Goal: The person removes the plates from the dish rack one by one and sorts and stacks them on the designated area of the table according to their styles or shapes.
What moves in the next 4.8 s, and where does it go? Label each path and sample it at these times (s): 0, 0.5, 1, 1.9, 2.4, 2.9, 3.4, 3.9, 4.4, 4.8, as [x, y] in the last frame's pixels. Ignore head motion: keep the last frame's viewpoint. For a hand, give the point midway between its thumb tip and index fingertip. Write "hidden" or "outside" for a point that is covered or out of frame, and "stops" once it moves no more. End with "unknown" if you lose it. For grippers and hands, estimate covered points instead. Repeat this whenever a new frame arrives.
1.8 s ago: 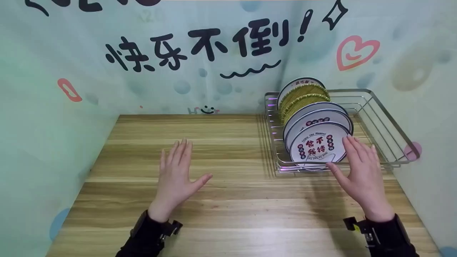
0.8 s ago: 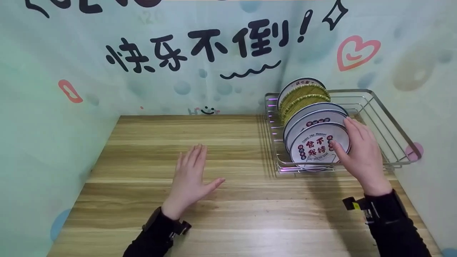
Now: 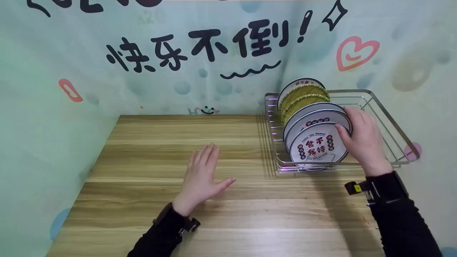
white plate with red characters: [317, 134] [317, 134] [317, 134] [317, 134] [317, 130] [313, 122] [309, 114] [303, 105] [295, 105] [285, 111]
left hand: [225, 157] [233, 157] [237, 157] unknown
right hand: [340, 111] [334, 106] [329, 105] [326, 107] [326, 102] [331, 92] [330, 84] [332, 75] [325, 77] [316, 83]

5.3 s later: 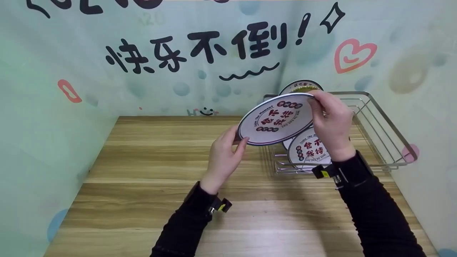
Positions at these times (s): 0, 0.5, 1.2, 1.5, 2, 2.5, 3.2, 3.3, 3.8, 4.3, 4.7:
white plate with red characters: [277, 119] [273, 123] [267, 126] [263, 129] [251, 129] [233, 130] [217, 135] [214, 137] [201, 139] [189, 137] [176, 137]
left hand: [245, 127] [239, 129] [231, 129] [228, 130] [215, 130] [201, 132] [187, 137] [185, 138] [174, 142] [163, 143] [153, 145]
right hand: [307, 90] [304, 95] [298, 102] [294, 106] [289, 117] [291, 126] [300, 129] [302, 129] [309, 129] [319, 125] [325, 119]

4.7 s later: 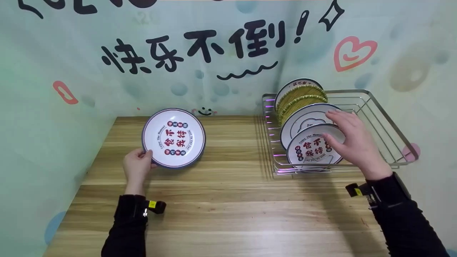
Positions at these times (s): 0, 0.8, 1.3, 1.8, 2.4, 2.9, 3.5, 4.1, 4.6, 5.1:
white plate with red characters: [174, 138] [160, 136] [158, 137] [157, 139] [158, 140] stops
left hand: [150, 146] [140, 146] [138, 146] [137, 148] [138, 148] [137, 153] [134, 152] [138, 148] [150, 146] [161, 144]
right hand: [324, 119] [330, 110] [331, 108] [332, 105] [329, 104] [328, 104] [329, 102] [328, 101] stops

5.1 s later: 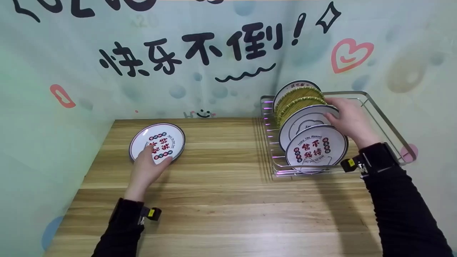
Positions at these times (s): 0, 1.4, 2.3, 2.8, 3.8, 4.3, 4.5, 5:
white plate with dark flower emblem: [311, 130] [312, 131] [311, 132] [309, 128] [300, 114] [295, 107] [292, 105] [283, 108]
left hand: [160, 146] [192, 148] [210, 147] [218, 147] [233, 146] [239, 142] [241, 140] [242, 133]
right hand: [324, 102] [325, 105] [325, 104] [325, 101] [325, 88] [325, 83] [324, 83] [315, 85]

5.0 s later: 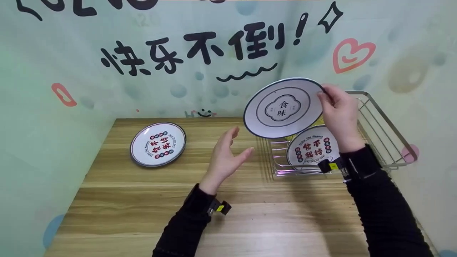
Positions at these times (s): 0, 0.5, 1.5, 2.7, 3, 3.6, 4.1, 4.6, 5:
white plate with dark flower emblem: [284, 108] [273, 114] [257, 123] [239, 127] [232, 128] [221, 132] [209, 133] [198, 134] [187, 136]
left hand: [244, 132] [241, 125] [225, 130] [209, 134] [202, 135] [193, 139] [182, 141] [172, 143] [162, 146]
right hand: [317, 85] [305, 91] [289, 103] [286, 122] [291, 125] [296, 129] [301, 129] [310, 128] [319, 125]

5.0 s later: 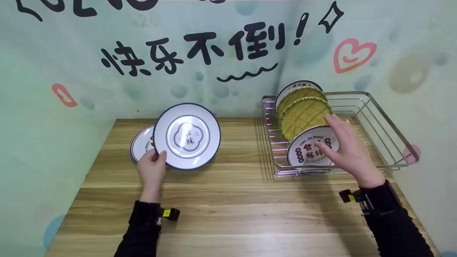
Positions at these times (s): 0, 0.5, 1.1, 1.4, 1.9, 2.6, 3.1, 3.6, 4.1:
white plate with dark flower emblem: [187, 136] [175, 139] [162, 141] [159, 142] [154, 145] [154, 147] [158, 145] stops
left hand: [162, 147] [152, 150] [143, 152] [139, 152] [135, 153] [135, 154] [131, 156] [132, 149] [137, 150]
right hand: [319, 125] [327, 122] [331, 120] unknown

